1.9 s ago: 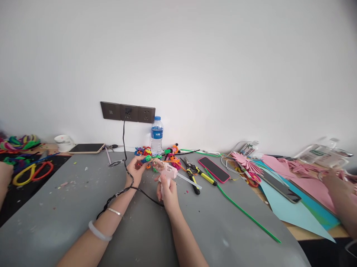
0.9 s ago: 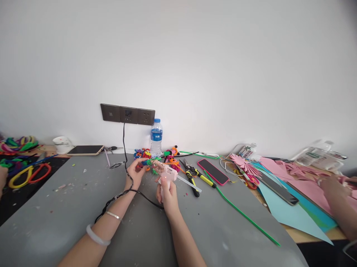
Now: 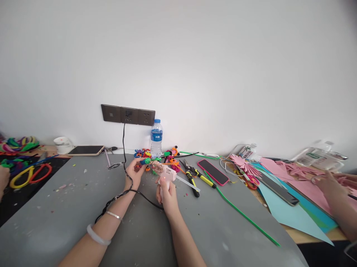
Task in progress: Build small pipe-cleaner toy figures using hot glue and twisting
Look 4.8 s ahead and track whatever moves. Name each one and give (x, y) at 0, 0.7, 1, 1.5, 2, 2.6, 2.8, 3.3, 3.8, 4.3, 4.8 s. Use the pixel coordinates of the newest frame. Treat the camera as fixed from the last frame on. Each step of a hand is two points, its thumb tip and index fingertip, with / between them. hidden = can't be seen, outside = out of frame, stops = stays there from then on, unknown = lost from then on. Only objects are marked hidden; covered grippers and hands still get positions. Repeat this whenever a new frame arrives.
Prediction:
pink hot glue gun: (166, 171) (171, 171) (148, 156) (82, 185) (86, 188) stops
blue and green pipe-cleaner figure: (145, 162) (144, 160) (149, 163) (155, 168) stops
purple and green pipe-cleaner piece: (155, 172) (155, 172) (155, 172) (155, 172) (160, 172) (164, 171) (165, 172) (165, 171) (167, 166) (169, 162) (166, 164)
right hand: (162, 177)/(155, 183) (167, 177)/(158, 176) (133, 171)/(140, 160) (88, 199)/(93, 178) (145, 175)/(142, 176) (165, 174)/(162, 173) (166, 174)/(162, 172) (167, 174)/(163, 170) (168, 170)/(164, 165) (168, 166)/(167, 161) (166, 167)/(164, 160)

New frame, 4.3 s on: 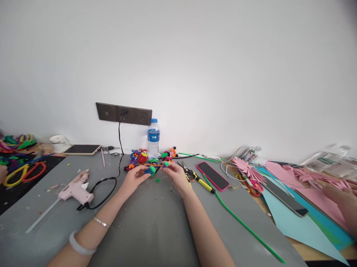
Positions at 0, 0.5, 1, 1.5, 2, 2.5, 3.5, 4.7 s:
blue and green pipe-cleaner figure: (150, 171) (150, 170) (151, 171) (153, 176) (156, 181) (151, 173) stops
purple and green pipe-cleaner piece: (165, 164) (162, 166) (161, 168) (159, 169) (159, 169) (160, 169) (161, 165) (159, 168)
left hand: (150, 174)/(150, 169) (150, 174)/(150, 170) (151, 175)/(150, 171) (153, 180)/(153, 176) (156, 184)/(156, 181) (152, 177)/(150, 174) (151, 173)/(152, 169) (151, 174)/(151, 171)

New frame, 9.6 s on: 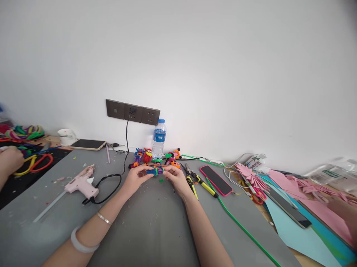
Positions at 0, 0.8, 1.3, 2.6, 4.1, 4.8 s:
right hand: (163, 172)/(164, 171) (162, 172)/(162, 169) (162, 172)/(162, 167) (163, 173)/(163, 170) (163, 173)/(166, 160) (161, 175)/(163, 161)

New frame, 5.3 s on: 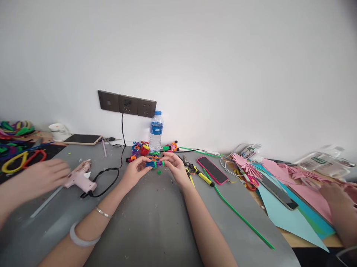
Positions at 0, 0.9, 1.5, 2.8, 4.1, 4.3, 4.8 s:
right hand: (165, 161)/(164, 154) (164, 163)/(162, 154) (164, 164)/(166, 148) (164, 164)/(163, 151) (168, 159)/(169, 155) (167, 160)/(168, 158) (165, 162)/(167, 162)

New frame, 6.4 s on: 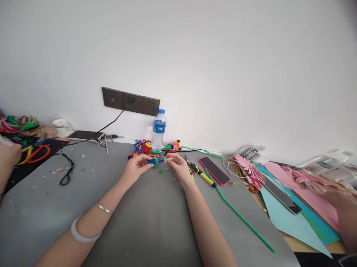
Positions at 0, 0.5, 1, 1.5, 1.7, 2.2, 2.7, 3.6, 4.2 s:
right hand: (167, 160)/(168, 155) (169, 161)/(168, 157) (169, 158)/(168, 154) (167, 160)/(168, 158) (168, 159)/(167, 157) (169, 158)/(166, 155) (165, 161)/(165, 160) (164, 161)/(163, 161) (163, 161)/(163, 158)

